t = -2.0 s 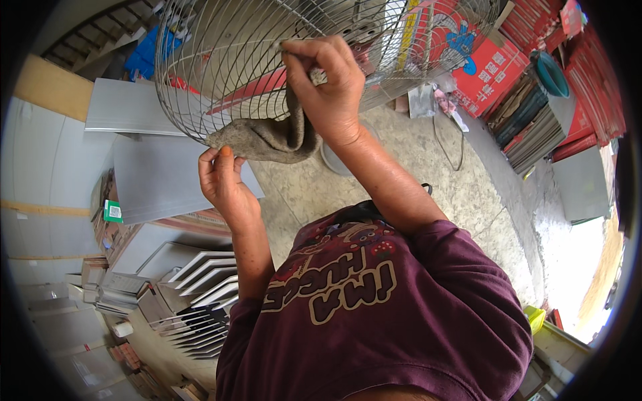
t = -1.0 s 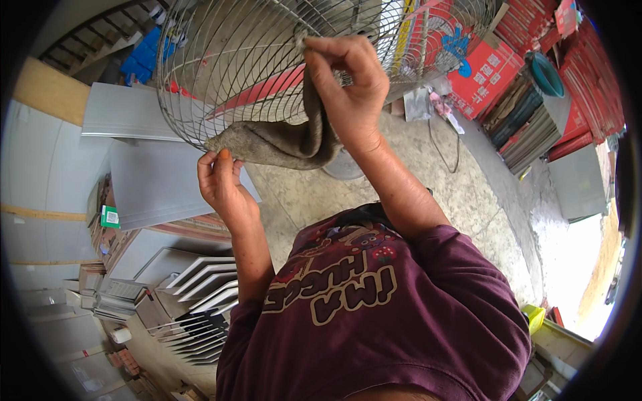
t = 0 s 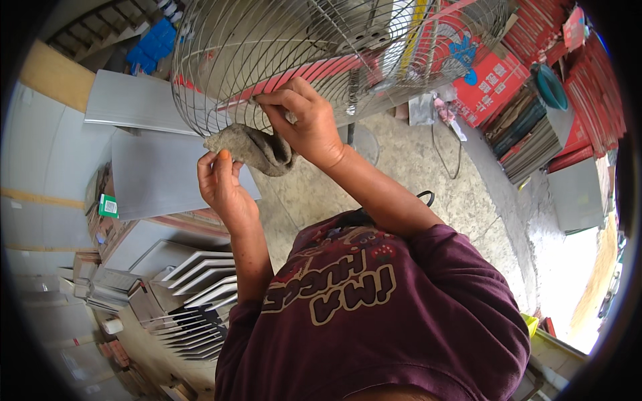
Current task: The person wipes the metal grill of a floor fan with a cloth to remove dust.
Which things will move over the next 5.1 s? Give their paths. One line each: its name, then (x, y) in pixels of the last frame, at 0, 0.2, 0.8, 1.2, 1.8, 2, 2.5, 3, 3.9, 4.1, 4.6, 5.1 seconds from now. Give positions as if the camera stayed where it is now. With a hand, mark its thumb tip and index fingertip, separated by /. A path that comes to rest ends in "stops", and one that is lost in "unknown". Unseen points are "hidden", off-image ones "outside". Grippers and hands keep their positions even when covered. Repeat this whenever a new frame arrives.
gray-brown cleaning cloth: (260, 150) (279, 146) (270, 140) (247, 149) (287, 165) (288, 167) (292, 172) (291, 170) (314, 167) (319, 129) (279, 149) (254, 162)
left hand: (223, 154)/(216, 154) (223, 151)/(216, 150) (219, 156)/(211, 154) (217, 155)/(212, 153) (256, 146)/(250, 136) (272, 146)/(259, 129) (258, 139)/(257, 128) (262, 142)/(262, 132) (228, 142)/(231, 134) (222, 145)/(224, 138) (207, 156)/(210, 148) unknown
right hand: (270, 106)/(266, 100) (300, 81)/(301, 73) (275, 57)/(275, 47) (253, 119)/(245, 111) (270, 145)/(262, 119) (277, 142)/(270, 117) (283, 148)/(276, 116) (282, 153)/(286, 132) (355, 83)/(353, 89) (360, 40)/(355, 35) (265, 60)/(271, 47) (244, 113)/(245, 102)

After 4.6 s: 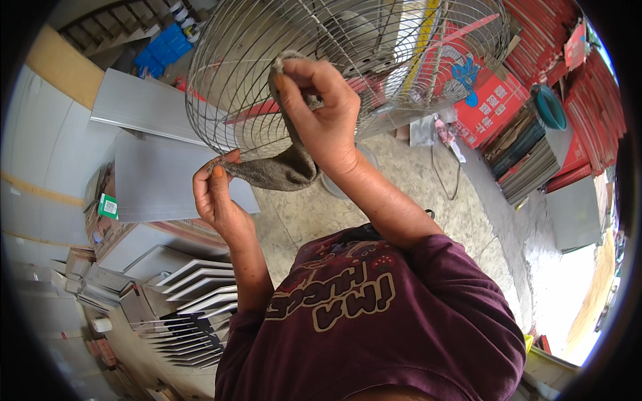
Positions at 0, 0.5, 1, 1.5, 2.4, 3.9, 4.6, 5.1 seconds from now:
gray-brown cleaning cloth: (287, 167) (261, 177) (295, 162) (270, 156) (269, 169) (256, 158) (261, 158) (242, 182)
right hand: (279, 82)/(286, 71) (255, 130)/(256, 120) (329, 79)/(335, 66) (265, 62)/(270, 46) (285, 97)/(287, 86) (265, 81)/(269, 71) (208, 41)/(208, 32) (197, 132)/(188, 119)

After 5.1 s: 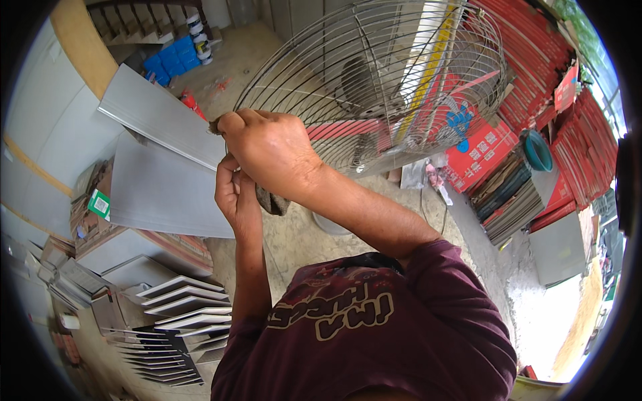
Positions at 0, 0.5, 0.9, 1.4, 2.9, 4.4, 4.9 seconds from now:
gray-brown cleaning cloth: (272, 199) (307, 161) (320, 165) (281, 199) (321, 201) (312, 204) (327, 198)
left hand: (247, 166)/(245, 153) (246, 162)/(251, 157) (247, 161)/(251, 155) (249, 166)/(248, 157) (297, 188)/(293, 169) (275, 179)/(269, 171) (289, 177)/(280, 168)
right hand: (238, 144)/(234, 129) (367, 53)/(375, 45) (330, 16)/(335, 14) (240, 128)/(234, 110) (320, 176)/(321, 169) (348, 198)/(349, 193) (368, 187)/(370, 184)

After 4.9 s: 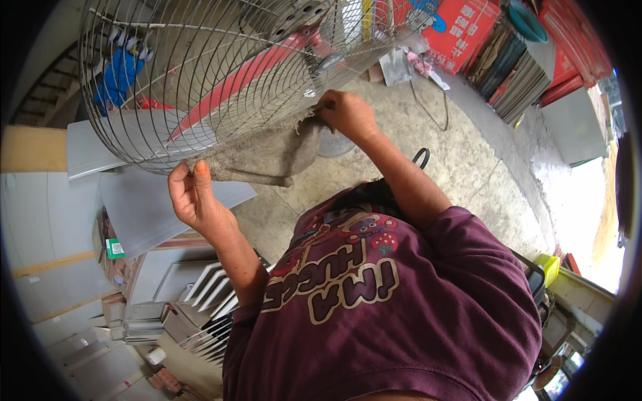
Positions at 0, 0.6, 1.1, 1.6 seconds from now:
gray-brown cleaning cloth: (267, 153) (285, 131) stops
left hand: (198, 164)/(189, 159) (222, 157)/(212, 153) (220, 156)/(211, 153) (218, 153)/(209, 150)
right hand: (322, 113)/(324, 107) (322, 64)/(321, 59) (312, 68)/(313, 63) (308, 67)/(310, 60)

